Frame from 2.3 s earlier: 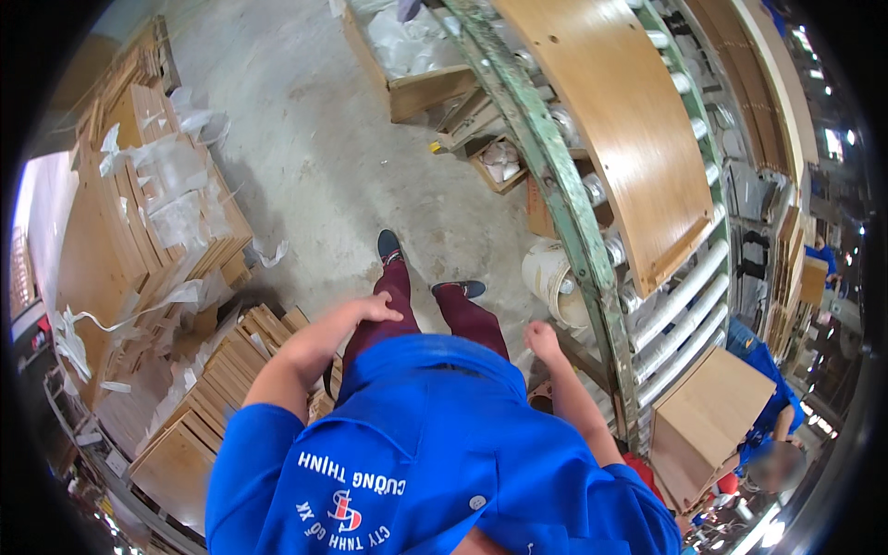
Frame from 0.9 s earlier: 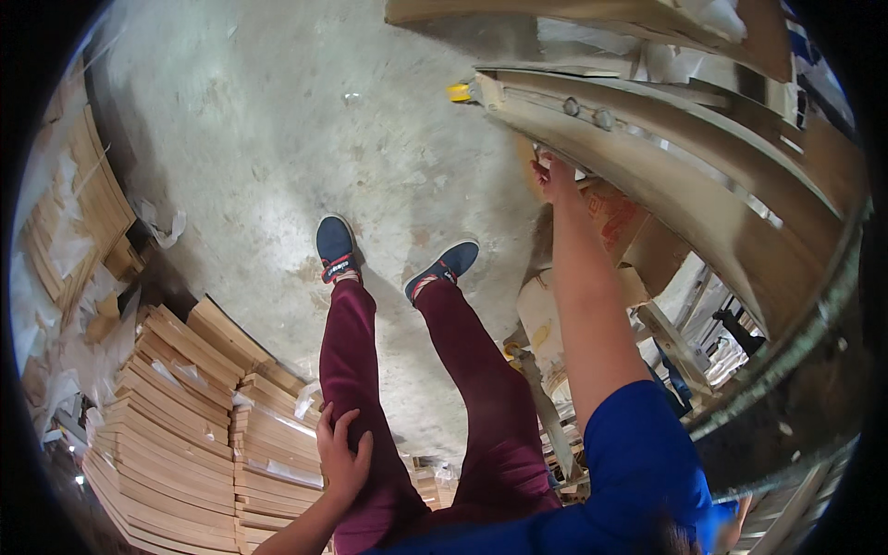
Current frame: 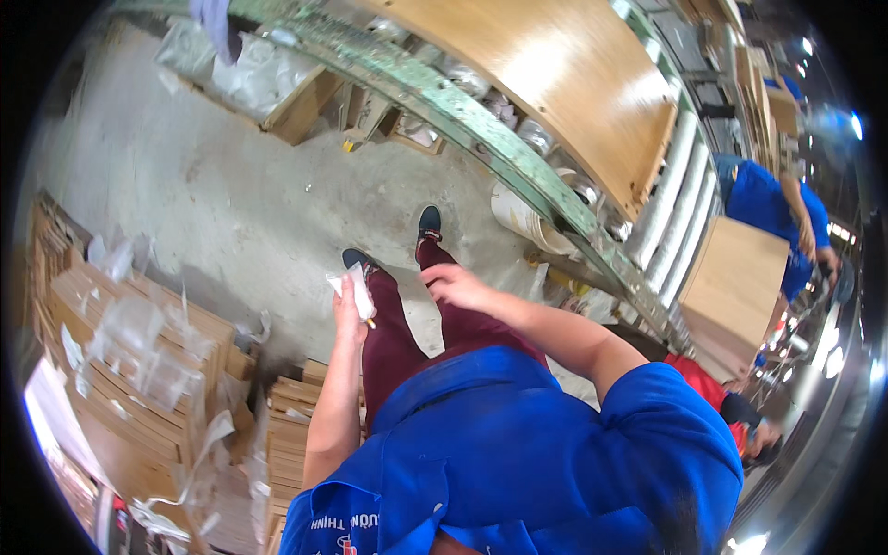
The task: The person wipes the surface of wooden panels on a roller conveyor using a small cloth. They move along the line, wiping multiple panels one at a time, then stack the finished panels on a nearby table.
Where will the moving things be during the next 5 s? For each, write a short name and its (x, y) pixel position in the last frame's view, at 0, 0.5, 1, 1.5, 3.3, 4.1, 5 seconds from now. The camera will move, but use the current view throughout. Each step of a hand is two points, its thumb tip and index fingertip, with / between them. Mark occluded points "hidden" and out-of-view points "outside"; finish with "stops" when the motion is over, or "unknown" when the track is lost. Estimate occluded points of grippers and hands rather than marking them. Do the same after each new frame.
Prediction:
small white pouch: (359, 293) (359, 296) (410, 319) (441, 336) (497, 326) (566, 322) (514, 205)
left hand: (344, 276)/(357, 279) (365, 269)/(368, 271) (411, 278)/(422, 296) (460, 328)/(456, 321) (507, 308)/(513, 321) (570, 322)/(572, 315) (529, 188)/(523, 189)
right hand: (432, 290)/(419, 280) (482, 273)/(474, 265) (416, 288)/(415, 291) (457, 295)/(451, 292) (615, 289)/(611, 288) (607, 276)/(603, 273) (585, 288)/(584, 281)

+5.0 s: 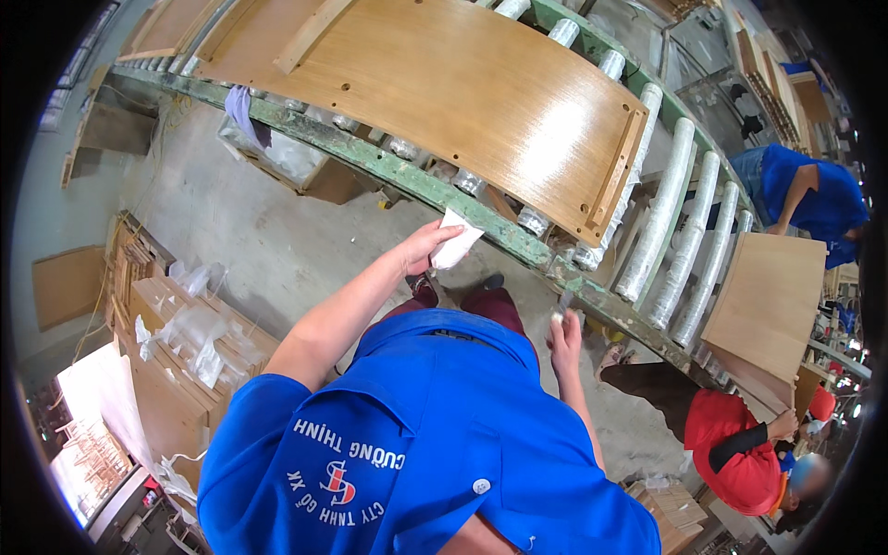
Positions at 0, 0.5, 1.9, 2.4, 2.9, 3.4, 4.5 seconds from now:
small white pouch: (455, 241) (451, 234) (448, 238) (446, 238) (445, 236) (448, 235) (430, 264)
small knife with white handle: (561, 309) (472, 215) (464, 220) (462, 220) (466, 224) (485, 233) (492, 229)
left hand: (462, 225)/(469, 228) (451, 208)/(458, 220) (442, 209)/(451, 226) (442, 209)/(451, 225) (442, 207)/(450, 222) (445, 209)/(452, 219) (447, 258)/(442, 259)
right hand: (555, 321)/(556, 315) (482, 226)/(474, 202) (478, 226)/(462, 208) (474, 228)/(459, 210) (481, 236)/(468, 217) (509, 246)/(492, 227) (496, 248)/(494, 240)

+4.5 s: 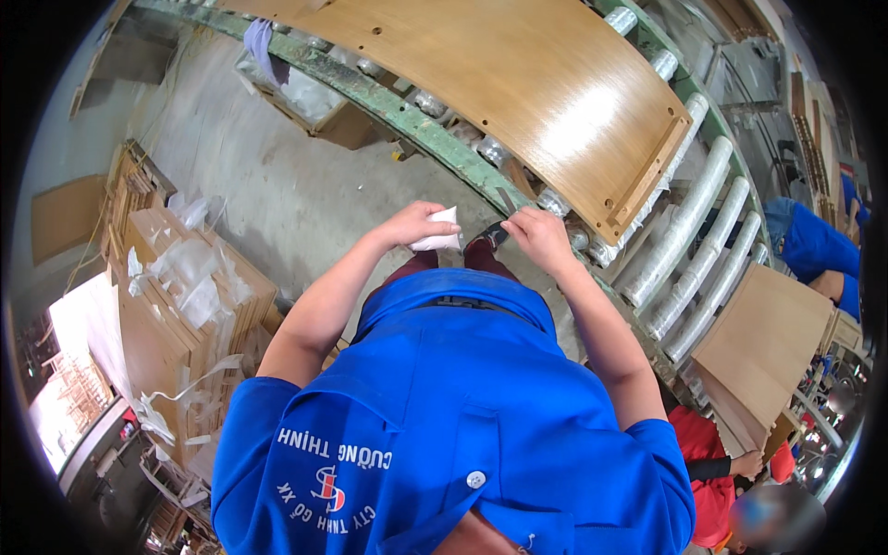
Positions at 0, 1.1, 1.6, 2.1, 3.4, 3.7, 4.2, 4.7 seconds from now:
small white pouch: (438, 230) (453, 205) (447, 203) (447, 203) (410, 225) (391, 215) (549, 230) (646, 233)
small knife with white handle: (509, 205) (492, 199) (483, 195) (484, 194) (496, 235) hidden hidden hidden
left hand: (457, 227)/(451, 226) (472, 185)/(465, 199) (470, 183)/(462, 197) (470, 184)/(461, 197) (422, 229)/(442, 200) (410, 215)/(417, 188) (562, 222)/(573, 181) (602, 133)/(610, 114)
right hand: (510, 226)/(510, 217) (506, 220)/(496, 192) (502, 217)/(486, 195) (503, 216)/(485, 194) (493, 234)/(491, 230) (483, 216)/(469, 209) (579, 232)/(560, 201) (663, 239)/(651, 222)

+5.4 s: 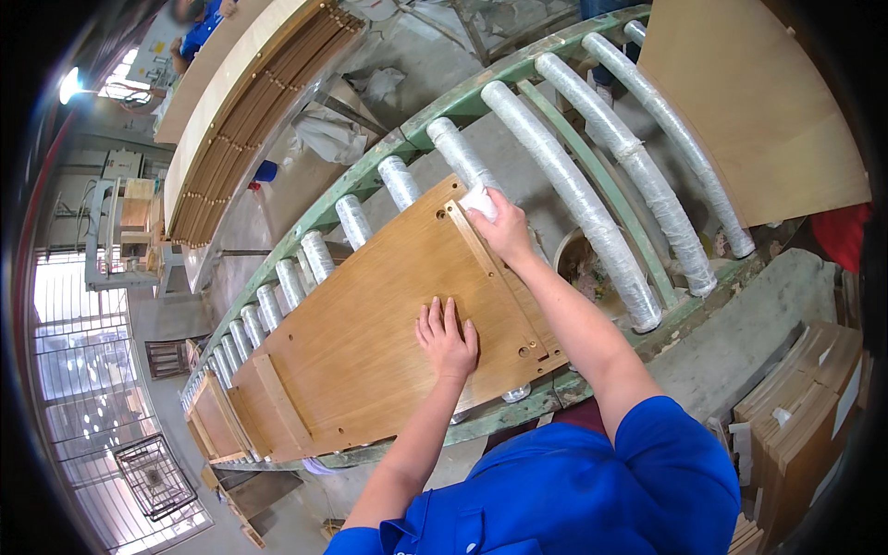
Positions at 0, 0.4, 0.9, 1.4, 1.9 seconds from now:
small white pouch: (480, 204) (476, 207) (511, 261) (554, 333) (578, 332)
right hand: (474, 211)/(486, 189) (474, 219)/(483, 196) (507, 271)/(516, 249) (550, 343)/(559, 321) (585, 324)/(580, 301)

